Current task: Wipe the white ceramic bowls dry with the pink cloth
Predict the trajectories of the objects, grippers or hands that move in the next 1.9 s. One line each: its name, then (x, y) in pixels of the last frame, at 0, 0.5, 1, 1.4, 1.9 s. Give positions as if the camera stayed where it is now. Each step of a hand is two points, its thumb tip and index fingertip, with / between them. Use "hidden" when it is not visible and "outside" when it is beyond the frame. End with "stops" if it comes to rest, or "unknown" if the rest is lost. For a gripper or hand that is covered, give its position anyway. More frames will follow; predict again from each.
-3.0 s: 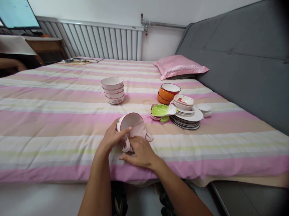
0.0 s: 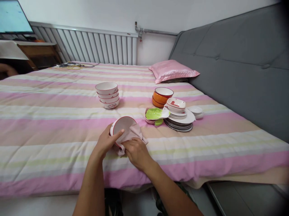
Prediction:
white ceramic bowl with red rim: (124, 130) (125, 128) (129, 126) (130, 124) (127, 128)
pink cloth: (131, 136) (132, 134) (136, 133) (135, 132) (131, 136)
left hand: (124, 128)/(119, 124) (120, 123)/(115, 121) (129, 123)/(117, 118) (131, 125)/(124, 126) (122, 125)/(122, 131)
right hand: (126, 148)/(120, 147) (125, 147)/(117, 142) (126, 143)/(121, 139) (130, 141)/(126, 141) (130, 142)/(124, 142)

